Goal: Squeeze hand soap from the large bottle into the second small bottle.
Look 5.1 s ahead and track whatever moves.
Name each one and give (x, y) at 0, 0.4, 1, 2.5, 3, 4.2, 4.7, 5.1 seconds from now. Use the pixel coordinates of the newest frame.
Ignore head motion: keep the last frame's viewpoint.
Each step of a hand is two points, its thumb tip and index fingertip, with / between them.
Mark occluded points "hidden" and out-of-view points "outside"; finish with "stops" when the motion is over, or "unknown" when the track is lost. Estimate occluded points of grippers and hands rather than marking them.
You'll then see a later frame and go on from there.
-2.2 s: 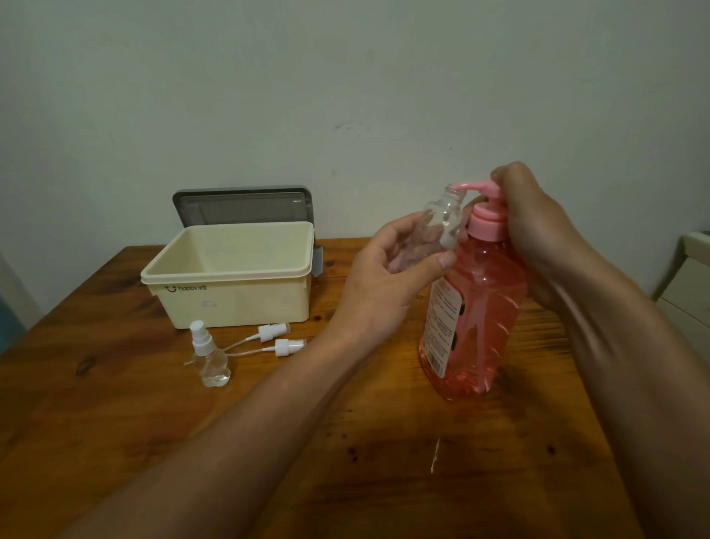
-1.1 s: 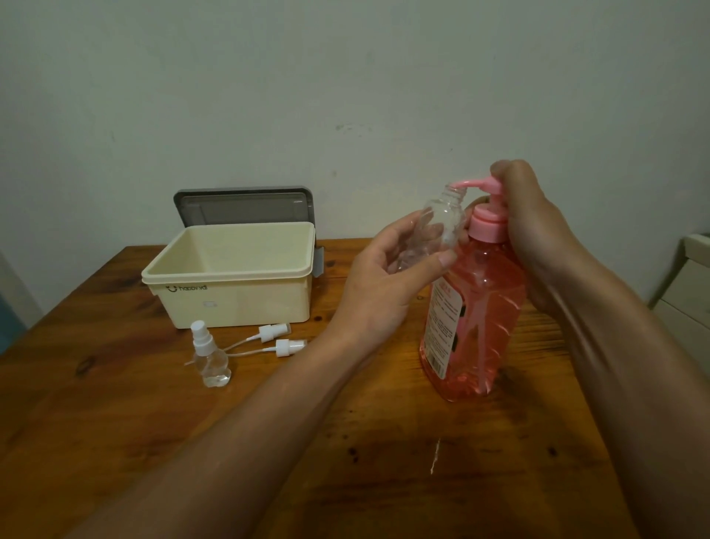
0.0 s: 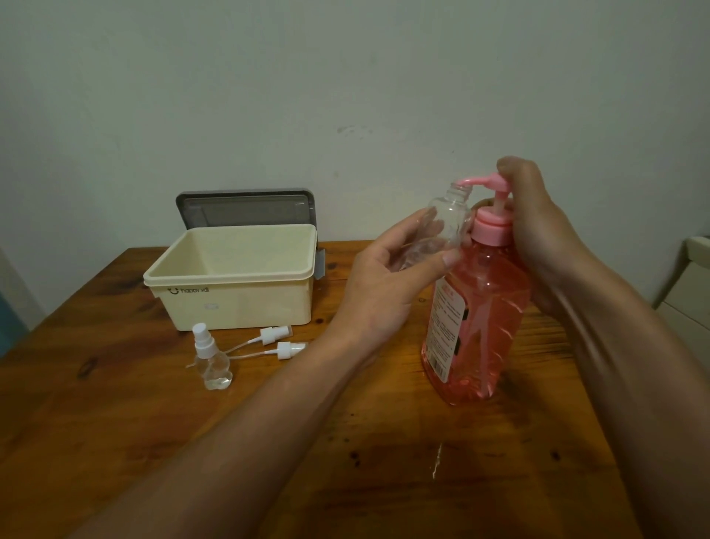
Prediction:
right hand: (493, 160)/(464, 222) (490, 170)/(463, 225) (491, 164)/(462, 224) (486, 170)/(457, 225) (489, 171)/(462, 224) (493, 160)/(459, 216) (487, 174)/(461, 227) (489, 176)/(466, 226)

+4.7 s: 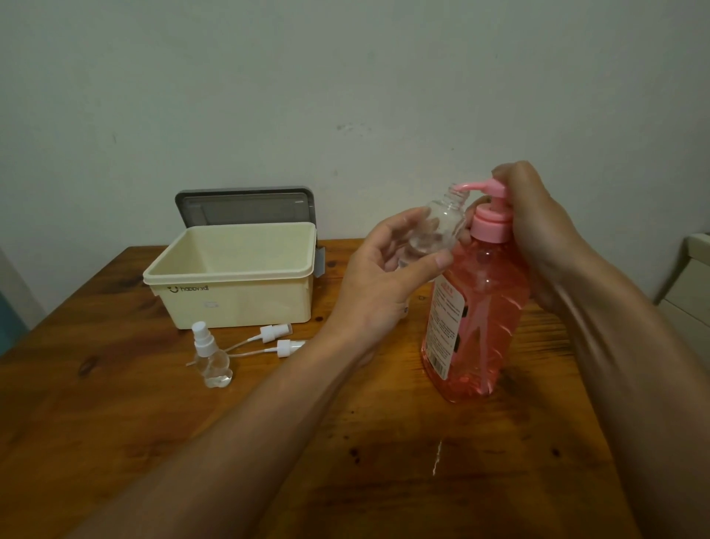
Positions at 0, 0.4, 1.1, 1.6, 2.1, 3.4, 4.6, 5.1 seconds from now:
left hand: (448, 259)/(428, 210) (450, 259)/(431, 212) (449, 261)/(429, 214) (447, 262)/(426, 217) (448, 261)/(428, 213) (431, 251)/(418, 218) (429, 244)/(421, 224) (431, 246)/(420, 224)
right hand: (486, 171)/(460, 224) (488, 173)/(465, 223) (488, 172)/(468, 223) (487, 175)/(465, 228) (487, 170)/(456, 217) (487, 175)/(466, 217) (488, 170)/(466, 217) (490, 174)/(469, 211)

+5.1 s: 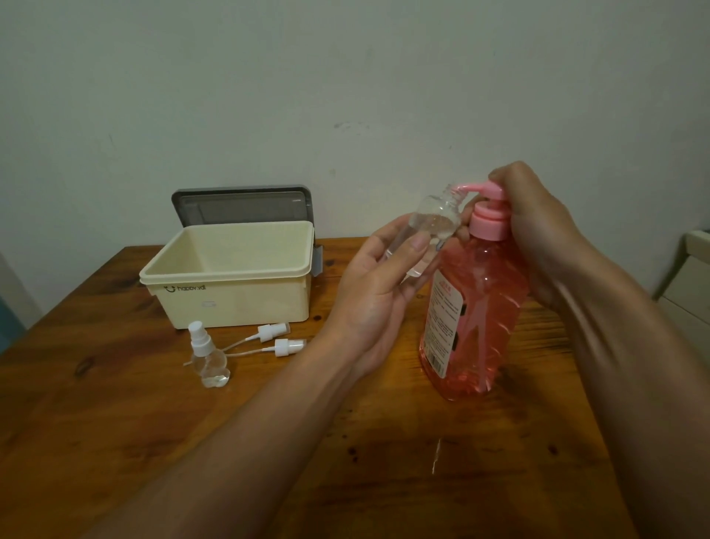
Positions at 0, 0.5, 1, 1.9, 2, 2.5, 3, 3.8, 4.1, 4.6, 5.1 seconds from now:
right hand: (487, 172)/(466, 209) (487, 172)/(467, 212) (489, 168)/(465, 211) (488, 149)/(453, 205) (490, 154)/(455, 204) (488, 150)/(454, 203) (488, 153)/(455, 206) (489, 163)/(463, 215) (487, 154)/(459, 215) (488, 155)/(457, 208) (487, 169)/(462, 215)

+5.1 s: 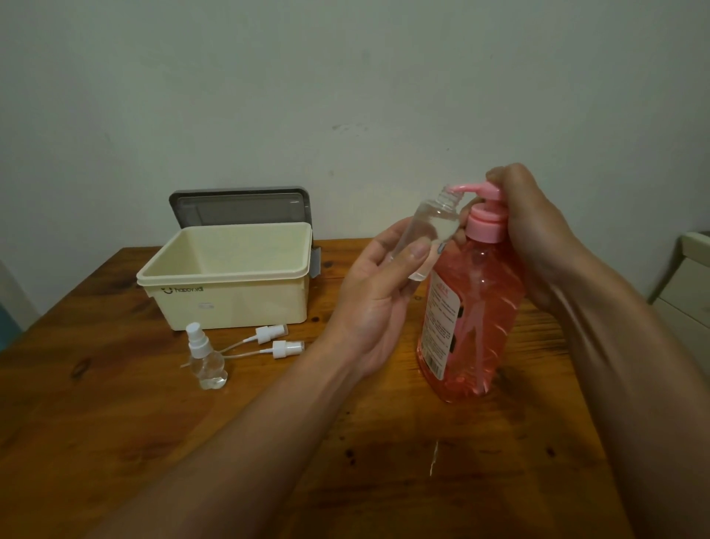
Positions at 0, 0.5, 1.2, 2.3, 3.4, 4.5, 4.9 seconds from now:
small clear plastic bottle: (428, 233) (426, 233) (430, 229) (380, 251) (312, 271) (330, 298) (336, 323)
left hand: (430, 252)/(417, 227) (427, 250)/(416, 223) (429, 247)/(418, 221) (375, 265)/(374, 236) (309, 284)/(318, 252) (297, 327)/(312, 299) (299, 340)/(311, 316)
right hand: (483, 171)/(459, 217) (482, 170)/(460, 216) (486, 152)/(451, 212) (481, 131)/(458, 159) (296, 273)/(310, 243) (325, 297)/(331, 273) (329, 321)/(336, 297)

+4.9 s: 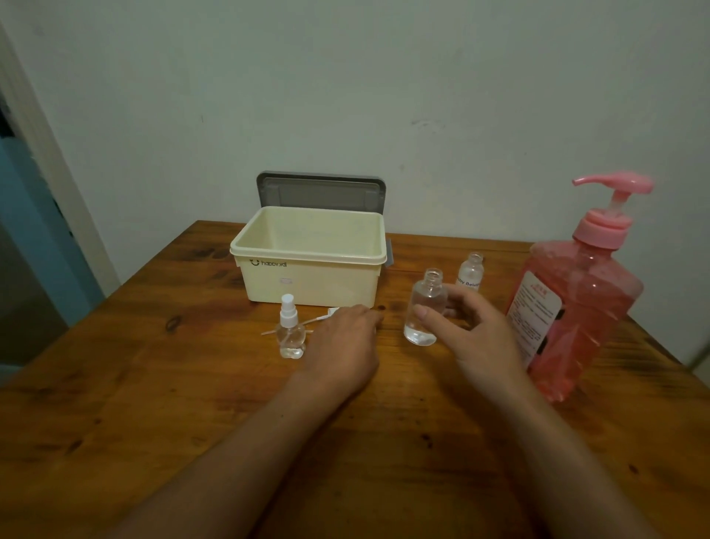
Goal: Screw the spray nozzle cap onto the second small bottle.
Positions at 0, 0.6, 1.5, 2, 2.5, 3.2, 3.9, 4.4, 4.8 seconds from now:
small clear plastic bottle: (425, 310) (423, 320) (415, 328) (414, 330) (413, 330) (410, 333) stops
white spray nozzle cap with tube: hidden hidden (389, 216) (403, 232) (418, 285) (413, 288) stops
left hand: (375, 323)/(386, 302) (385, 315)/(392, 300) (382, 198)/(378, 182) (398, 213)/(396, 196) (419, 274)/(421, 256) (418, 295)/(420, 263) (417, 299)/(415, 272) (418, 299)/(422, 277) (412, 300)/(417, 276)
right hand: (419, 307)/(425, 286) (413, 319)/(425, 298) (405, 330)/(413, 306) (403, 333)/(411, 308) (402, 332)/(408, 308) (401, 335)/(404, 311) (401, 336)/(404, 311) stops

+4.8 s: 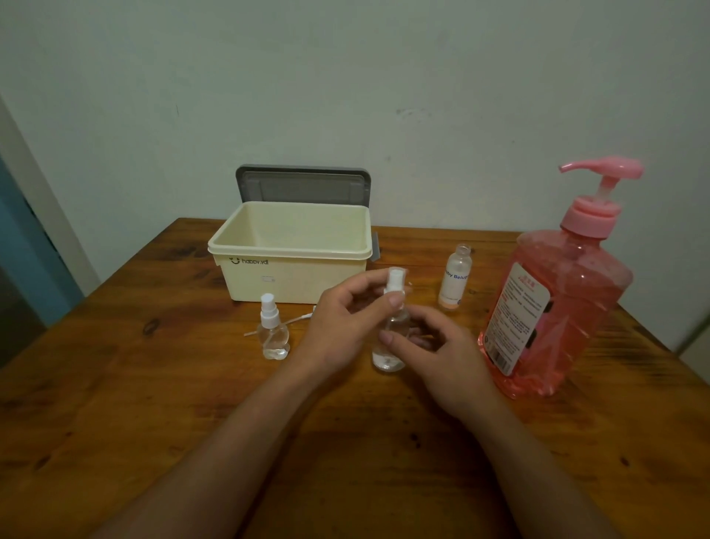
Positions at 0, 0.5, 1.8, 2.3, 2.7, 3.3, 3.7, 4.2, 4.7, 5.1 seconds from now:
small clear plastic bottle: (392, 335) (391, 334) (390, 331) (389, 305) stops
white spray nozzle cap with tube: (395, 286) (397, 287) (397, 289) (394, 271) stops
left hand: (397, 297)/(402, 271) (401, 300)/(406, 274) (403, 302)/(402, 266) (357, 285)/(365, 271) (363, 293)/(372, 285) (363, 298)/(367, 295) (353, 318)/(346, 274) (354, 329)/(351, 294) (355, 326)/(349, 288) (366, 301)/(361, 260)
right hand: (383, 338)/(386, 312) (384, 336)/(386, 311) (385, 336)/(388, 307) (382, 304)/(389, 279) (379, 304)/(383, 281) (379, 310)/(393, 279) (415, 315)/(432, 275) (427, 323)/(434, 284) (431, 325)/(434, 288) (441, 315)/(443, 279)

